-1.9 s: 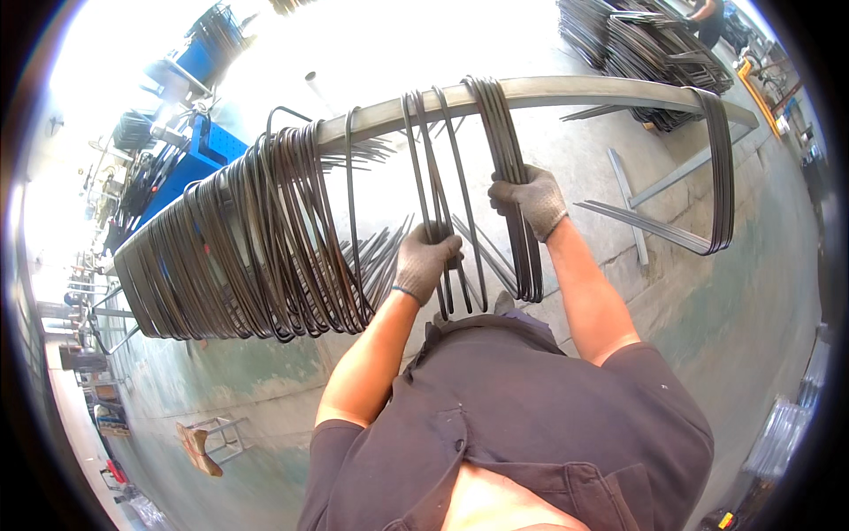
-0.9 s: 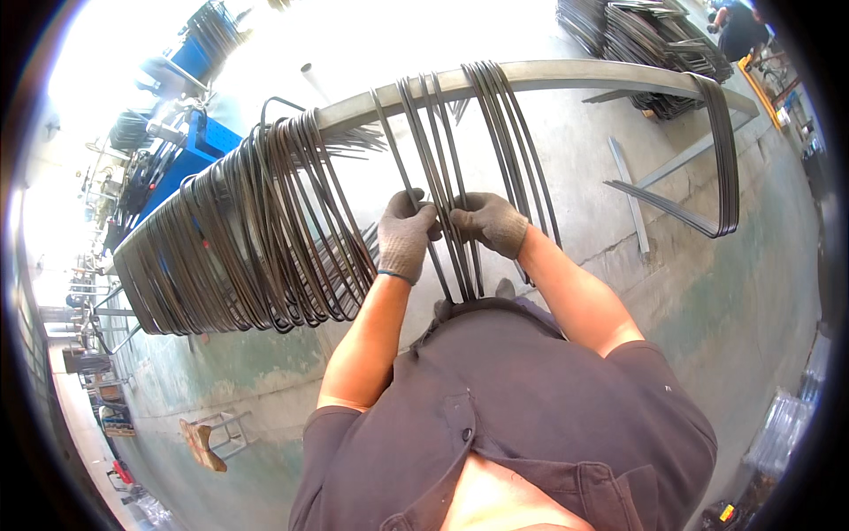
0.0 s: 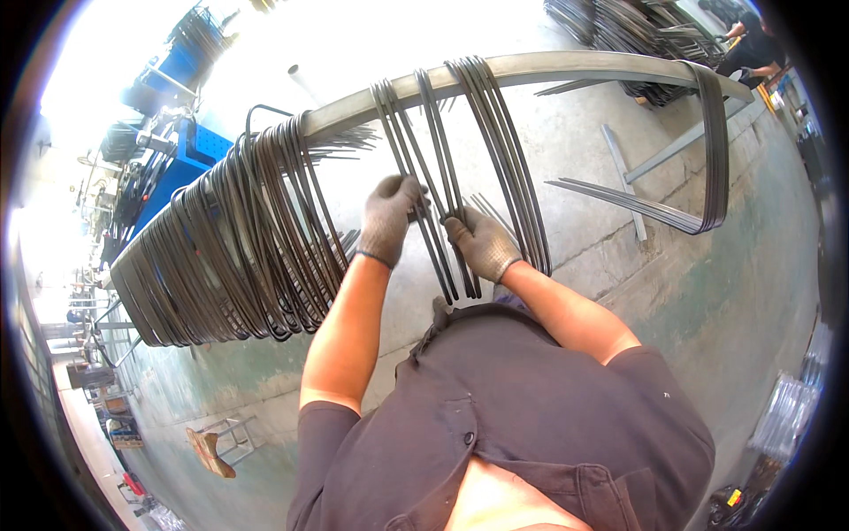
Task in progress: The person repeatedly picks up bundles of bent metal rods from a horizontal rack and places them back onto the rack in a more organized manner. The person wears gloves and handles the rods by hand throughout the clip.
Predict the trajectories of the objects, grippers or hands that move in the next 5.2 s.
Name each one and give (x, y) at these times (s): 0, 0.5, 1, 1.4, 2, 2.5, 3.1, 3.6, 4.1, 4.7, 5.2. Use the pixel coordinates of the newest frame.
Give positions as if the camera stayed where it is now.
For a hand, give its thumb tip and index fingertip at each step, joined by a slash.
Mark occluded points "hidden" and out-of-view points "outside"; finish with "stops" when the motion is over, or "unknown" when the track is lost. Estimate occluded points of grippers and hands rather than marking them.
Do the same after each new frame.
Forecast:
bundle of bent metal rods: (508, 159) (508, 159) (496, 168) (495, 168) (489, 166) (492, 166) (510, 201) (585, 183) (677, 153) (699, 143) (699, 143)
small bunch of bent metal rods: (427, 186) (454, 181) (457, 179) (458, 175) (437, 187) (457, 179) hidden hidden hidden hidden hidden
left hand: (414, 180)/(420, 185) (458, 150)/(456, 150) (471, 158)/(467, 154) (475, 161)/(470, 151) (461, 210)/(453, 202) (480, 207)/(476, 199) (496, 210)/(494, 213) (431, 251)/(432, 251) (441, 240)/(439, 243) (384, 252)/(377, 246) (329, 263)/(324, 256)
right hand: (449, 221)/(451, 222) (503, 206)/(526, 176) (497, 220)/(497, 213) (494, 237)/(492, 230) (481, 225)/(484, 218) (495, 240)/(494, 228) (415, 91)/(420, 59) (525, 58)/(520, 45) (643, 65)/(637, 50) (560, 131)/(561, 110) (318, 219)/(314, 209)

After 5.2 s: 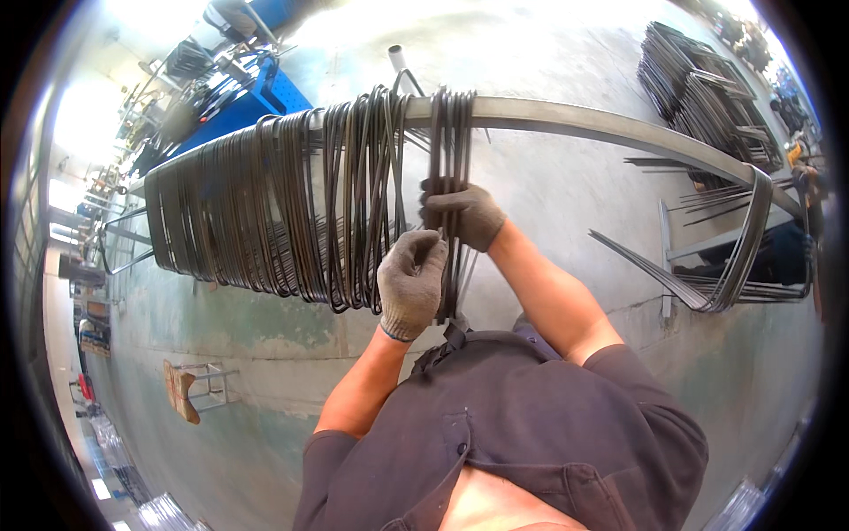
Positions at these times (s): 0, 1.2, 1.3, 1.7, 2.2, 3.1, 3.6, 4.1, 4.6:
bundle of bent metal rods: (450, 192) (553, 210) (555, 212) (556, 211) (562, 210) (624, 216) (622, 213) (629, 211) (629, 211)
small bunch of bent metal rods: hidden hidden hidden hidden (518, 197) (480, 200) (492, 205) (503, 201) (432, 172)
single bent metal rod: hidden (411, 184) (415, 185) (427, 197) (438, 196) (423, 199) (423, 199) (423, 199) hidden
left hand: (439, 247)/(435, 238) (438, 204)/(438, 192) (439, 203)/(437, 192) (444, 208)/(435, 202) (452, 215)/(435, 203) (485, 217)/(487, 215) (497, 226)/(499, 224) (496, 246)/(490, 234) (416, 248)/(410, 237)
right hand: (434, 199)/(427, 189) (539, 217)/(535, 206) (544, 219)/(539, 207) (547, 214)/(545, 209) (544, 217)/(542, 211) (613, 227)/(609, 224) (612, 238)/(611, 236) (498, 218)/(509, 198) (402, 184)/(401, 181)

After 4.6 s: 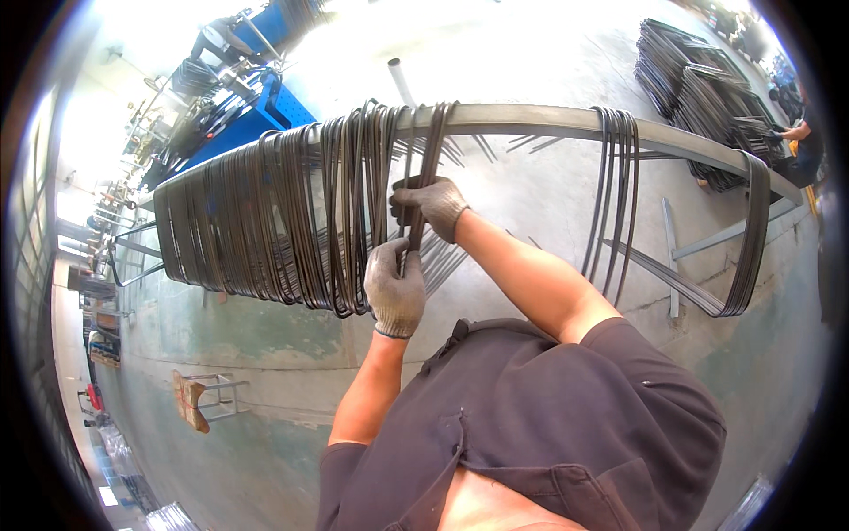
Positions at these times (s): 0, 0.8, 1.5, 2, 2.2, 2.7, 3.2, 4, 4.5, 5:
bundle of bent metal rods: (614, 202) (614, 202) (614, 202) (614, 202) (614, 202) (614, 202) (614, 202) (614, 202) (611, 220) (681, 244)
small bunch of bent metal rods: (424, 179) (415, 181) (472, 200) (511, 210) (516, 214) (552, 208) (543, 208) (561, 200) hidden hidden
left hand: (411, 254)/(406, 243) (417, 239)/(412, 231) (419, 244)/(415, 222) (412, 264)/(415, 247) (473, 260)/(483, 250) (488, 236)/(485, 229) (532, 154)/(530, 164) (557, 170)/(556, 177) (570, 207)/(566, 206) (446, 217)/(442, 213)
right hand: (396, 192)/(396, 190) (381, 190)/(386, 192) (466, 151)/(467, 150) (511, 159)/(509, 154) (515, 173)/(509, 161) (539, 191)/(536, 184) (535, 203)/(533, 204) (562, 221)/(574, 212) (571, 115)/(569, 98) (659, 131)/(661, 118)

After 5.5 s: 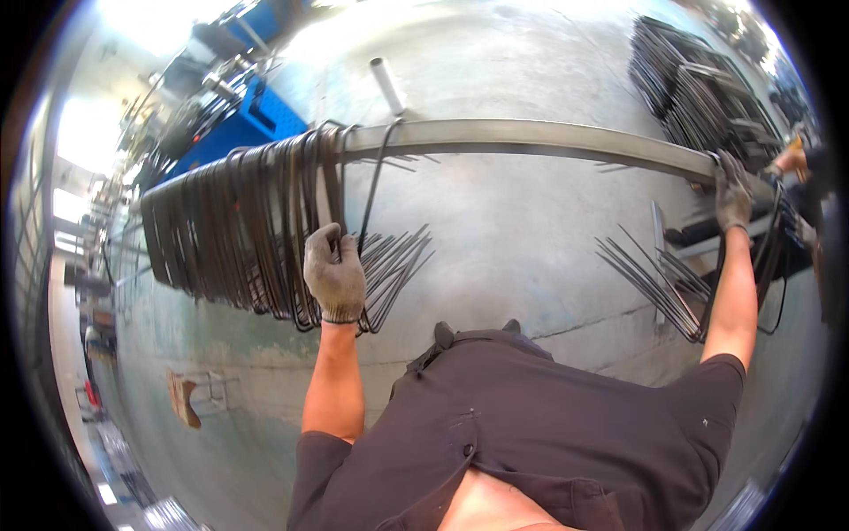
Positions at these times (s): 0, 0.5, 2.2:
bundle of bent metal rods: (329, 212) (390, 220) (449, 227)
single bent metal rod: (370, 199) (423, 215) (485, 231)
left hand: (347, 237)/(337, 230) (389, 260)/(382, 249) (466, 241)/(465, 233)
right hand: (720, 168)/(723, 152) (406, 274)/(421, 252) (474, 273)/(469, 279)

